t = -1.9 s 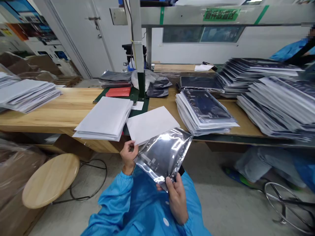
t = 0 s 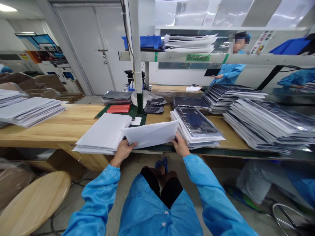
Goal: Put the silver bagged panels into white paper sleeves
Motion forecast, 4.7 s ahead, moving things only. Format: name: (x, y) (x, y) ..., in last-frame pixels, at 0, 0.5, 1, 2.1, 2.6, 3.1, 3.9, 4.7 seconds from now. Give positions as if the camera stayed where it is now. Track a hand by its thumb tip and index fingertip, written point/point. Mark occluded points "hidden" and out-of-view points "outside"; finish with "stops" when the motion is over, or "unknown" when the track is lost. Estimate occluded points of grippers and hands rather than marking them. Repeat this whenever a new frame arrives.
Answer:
white paper sleeve: (151, 134) (154, 141) (152, 141) (104, 126) (105, 131) stops
silver bagged panel: (196, 122) (196, 122) (196, 122) (196, 122) (196, 122) (196, 122) (201, 116) (182, 167)
white paper sleeve: hidden hidden hidden hidden hidden hidden (197, 130) (152, 127)
left hand: (139, 144)/(136, 142) (145, 150)/(145, 154) (148, 159)/(149, 167) (103, 135)/(106, 138) (136, 158)/(135, 165) (186, 151)/(187, 149) (192, 135)/(189, 138) (150, 140)/(149, 134)
right hand: (171, 141)/(171, 139) (168, 146)/(166, 148) (158, 147)/(159, 152) (159, 167)/(160, 172) (218, 137)/(218, 142) (212, 129)/(219, 132) (217, 119)/(222, 122) (201, 195)/(192, 182)

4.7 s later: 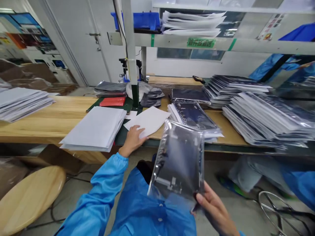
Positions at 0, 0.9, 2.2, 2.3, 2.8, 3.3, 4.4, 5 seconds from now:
silver bagged panel: (178, 164) (157, 183) (153, 166) (156, 162) (157, 154) (148, 141) hidden hidden
white paper sleeve: (148, 121) (147, 126) (146, 132) (144, 132) (142, 134) (143, 122) (147, 125) (151, 137)
left hand: (146, 135)/(145, 128) (137, 140)/(139, 141) (128, 151)/(127, 149) (129, 153)/(128, 151) (134, 161)/(133, 161) (126, 132)/(125, 128) (131, 131)/(129, 126) (140, 150)/(144, 155)
right hand: (196, 193)/(188, 179) (171, 214)/(166, 195) (155, 188)/(154, 181) (154, 181)/(155, 175) (151, 170)/(153, 166) (156, 150)/(159, 145) (172, 127)/(171, 129) (154, 144)/(157, 150)

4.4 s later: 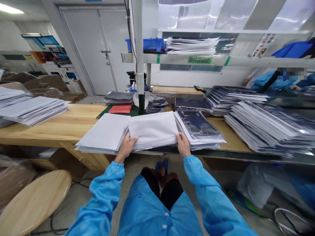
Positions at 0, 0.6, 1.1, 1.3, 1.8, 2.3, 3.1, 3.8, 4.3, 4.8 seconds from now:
white paper sleeve: (153, 130) (157, 142) (158, 145) (158, 146) (149, 137) (105, 131) stops
silver bagged panel: (198, 123) (198, 123) (198, 123) (198, 123) (198, 123) (198, 123) (198, 123) (206, 115) (239, 132) (230, 152)
white paper sleeve: hidden hidden hidden hidden hidden hidden hidden (193, 129) (196, 122) (161, 122)
left hand: (138, 135)/(137, 131) (147, 153)/(150, 159) (151, 153)/(151, 152) (150, 153)/(150, 152) (144, 151)/(146, 154) (128, 148)/(129, 151) (150, 139)/(150, 140) (179, 141)/(179, 145) (198, 138)/(199, 140) (141, 131)/(147, 131)
right hand: (177, 133)/(175, 134) (160, 148)/(162, 154) (160, 150)/(161, 158) (162, 150)/(161, 155) (162, 156)/(161, 162) (168, 169)/(170, 173) (215, 131)/(221, 134) (222, 122)/(225, 127) (258, 160)/(253, 163) (232, 188)/(229, 182)

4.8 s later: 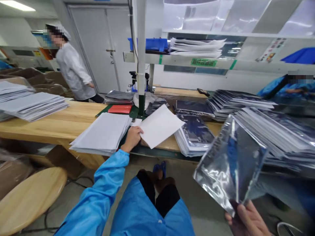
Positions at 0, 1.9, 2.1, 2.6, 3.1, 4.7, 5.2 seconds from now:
silver bagged panel: (231, 164) (164, 196) (158, 194) (157, 176) (155, 173) (152, 140) (151, 142)
white paper sleeve: (160, 125) (152, 134) (153, 137) (151, 141) (151, 139) (153, 122) (153, 130)
left hand: (139, 133)/(145, 134) (146, 146)/(148, 147) (143, 149)/(147, 148) (133, 158)/(129, 153) (134, 157)/(133, 152) (137, 135)/(136, 129) (139, 134)/(136, 134)
right hand: (232, 204)/(230, 196) (176, 232)/(174, 218) (172, 228)/(170, 215) (158, 202)/(156, 197) (157, 195)/(154, 193) (176, 136)/(182, 127) (171, 134)/(171, 132)

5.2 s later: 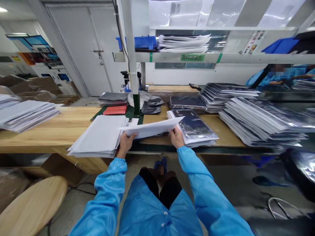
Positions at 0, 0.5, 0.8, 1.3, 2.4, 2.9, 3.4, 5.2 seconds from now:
silver bagged panel: (150, 138) (150, 139) (149, 140) (153, 159) hidden hidden hidden hidden
white paper sleeve: (151, 127) (146, 123) (148, 123) (152, 144) (156, 186) (153, 189) (155, 191) (148, 145)
right hand: (168, 129)/(168, 127) (166, 133)/(166, 129) (171, 131)/(170, 132) (170, 150)/(170, 152) (175, 185)/(172, 182) (173, 189)/(174, 198) (174, 193)/(176, 205) (158, 166)/(157, 173)

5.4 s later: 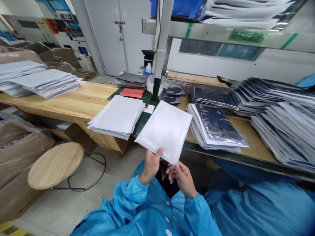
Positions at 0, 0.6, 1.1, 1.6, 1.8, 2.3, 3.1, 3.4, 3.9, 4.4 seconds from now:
white paper sleeve: (165, 131) (118, 115) stops
silver bagged panel: (219, 125) (219, 125) (219, 125) (219, 125) (220, 122) (227, 115) (246, 125) (208, 154) (183, 177) (176, 184)
white paper sleeve: hidden hidden hidden hidden hidden (223, 135) (174, 130) (160, 128) (161, 126) (165, 127)
right hand: (174, 162)/(168, 166) (178, 166)/(177, 170) (245, 134)/(242, 135) (236, 130)/(244, 136) (240, 127)/(244, 134) (242, 115)/(246, 119) (258, 155)/(249, 153) (216, 185)/(209, 173) (195, 213)/(189, 196) (189, 219)/(184, 200)

